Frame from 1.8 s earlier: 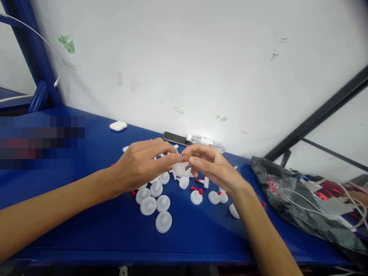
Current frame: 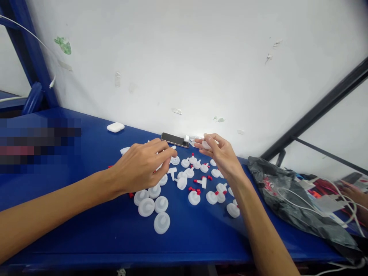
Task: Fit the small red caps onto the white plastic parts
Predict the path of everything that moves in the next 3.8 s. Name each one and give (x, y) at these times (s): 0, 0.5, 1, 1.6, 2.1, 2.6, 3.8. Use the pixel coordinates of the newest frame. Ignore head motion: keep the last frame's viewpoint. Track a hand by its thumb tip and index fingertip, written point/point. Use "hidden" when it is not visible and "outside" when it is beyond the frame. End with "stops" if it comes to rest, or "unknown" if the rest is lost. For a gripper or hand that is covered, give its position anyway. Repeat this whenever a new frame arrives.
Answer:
white plastic nozzle lid: (206, 144) (208, 152) (200, 159) (200, 159) hidden hidden hidden
white plastic nozzle lid: hidden hidden hidden (164, 170) (167, 159) (169, 160) (172, 157)
left hand: (167, 158)/(174, 157) (171, 174)/(178, 175) (170, 175)/(176, 177) (171, 170)/(180, 170) (167, 156)/(179, 156) (172, 160)/(179, 159) (167, 162)/(177, 162)
right hand: (205, 134)/(201, 140) (207, 146)/(205, 150) (210, 165)/(210, 165) (213, 172)/(213, 172) (185, 160)/(180, 156) (176, 166)/(177, 149) (177, 168)/(175, 148)

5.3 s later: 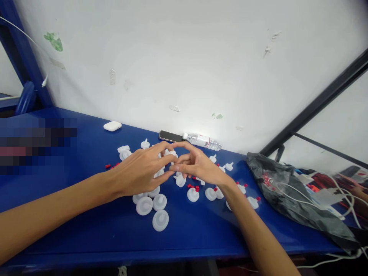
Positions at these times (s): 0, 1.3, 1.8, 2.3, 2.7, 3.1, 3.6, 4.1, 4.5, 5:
white plastic nozzle lid: (170, 156) (170, 156) (172, 155) (170, 156) (174, 162) (173, 173) stops
white plastic nozzle lid: (160, 202) (160, 202) (160, 202) (160, 202) (160, 202) (160, 202) (160, 202) (160, 202) (161, 203) (169, 162)
left hand: (171, 170)/(174, 163) (168, 165)/(176, 167) (169, 165)/(178, 165) (171, 162)/(180, 144) (168, 165)/(173, 158) (168, 166)/(169, 167) (167, 163)/(166, 166) (165, 157)/(163, 163) (166, 157)/(163, 162) (170, 158)/(172, 155)
right hand: (172, 170)/(168, 149) (171, 170)/(167, 150) (172, 170)/(168, 150) (177, 156)/(175, 144) (178, 156)/(172, 155) (176, 163)/(172, 163) (174, 163)/(173, 165) (161, 197)/(163, 193) (161, 207)/(162, 203) (174, 159)/(174, 159)

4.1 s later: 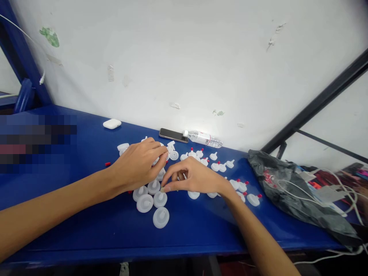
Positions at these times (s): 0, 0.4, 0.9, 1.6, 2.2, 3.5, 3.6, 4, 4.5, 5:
white plastic nozzle lid: (160, 199) (161, 200) (169, 159) (165, 158) (165, 160) (164, 165) (164, 166) (164, 167) (165, 168) (165, 170)
left hand: (165, 155)/(163, 160) (166, 154)/(163, 160) (170, 155)/(172, 152) (172, 159)/(171, 152) (170, 161)/(170, 156) (170, 164)/(169, 163) (170, 164)/(169, 163) (170, 166)/(168, 164) (170, 166)/(168, 166) (171, 168)/(169, 168)
right hand: (161, 194)/(163, 190) (161, 204)/(162, 201) (174, 157)/(174, 156) (179, 154)/(177, 157) (178, 164)/(176, 167) (175, 167)/(176, 169) stops

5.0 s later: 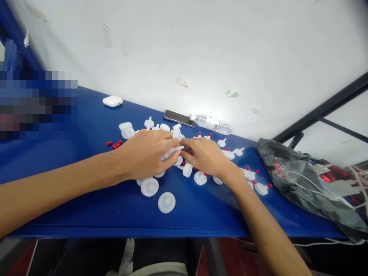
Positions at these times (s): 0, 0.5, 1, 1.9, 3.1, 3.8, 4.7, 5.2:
left hand: (177, 152)/(175, 151) (178, 152)/(175, 152) (177, 152)/(173, 152) (178, 153)/(174, 153) (177, 156)/(169, 160) (177, 155)/(167, 160) stops

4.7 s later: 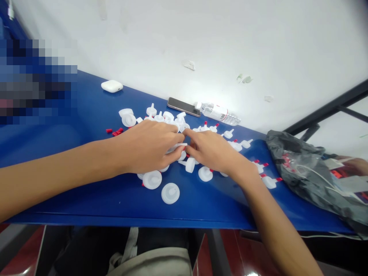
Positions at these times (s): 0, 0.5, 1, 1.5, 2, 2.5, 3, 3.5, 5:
white plastic nozzle lid: (175, 147) (176, 148) (177, 149) (178, 148) (178, 148) (179, 149) (180, 150) (181, 150) (184, 138)
left hand: (181, 147)/(170, 151) (180, 148)/(170, 152) (179, 149)/(170, 151) (179, 149)/(169, 152) (180, 149)/(170, 151) (180, 150)/(171, 151) (181, 150)/(171, 152) (180, 151)/(171, 153) (192, 140)/(200, 136)

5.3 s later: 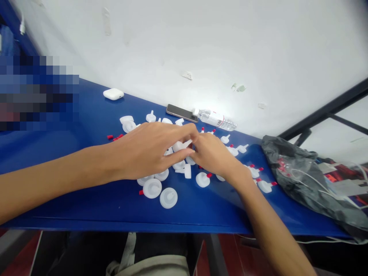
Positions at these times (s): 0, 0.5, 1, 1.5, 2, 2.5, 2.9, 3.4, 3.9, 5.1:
white plastic nozzle lid: (180, 146) (172, 167) (173, 167) (171, 168) (171, 168) (172, 165) (169, 164) (169, 153) (172, 147) (176, 134)
small red cap: hidden hidden (202, 166) (202, 166) (202, 166) (202, 166) (202, 166) (202, 166) (200, 151) (187, 130)
left hand: (191, 150)/(191, 144) (178, 175)/(178, 165) (186, 171)/(179, 163) (182, 139)/(172, 149) (185, 156)/(186, 154) (179, 171)/(176, 163) (181, 170)/(177, 163) (182, 154)/(183, 152) (184, 152)/(185, 146) (185, 146)/(194, 113)
right hand: (185, 146)/(185, 148) (184, 147)/(184, 152) (213, 111)/(211, 128) (207, 126)/(209, 136) (204, 158)/(202, 156) (188, 177)/(187, 166) (201, 163)/(202, 161) (200, 165)/(200, 167) (199, 152)/(200, 156) (187, 133)/(187, 132)

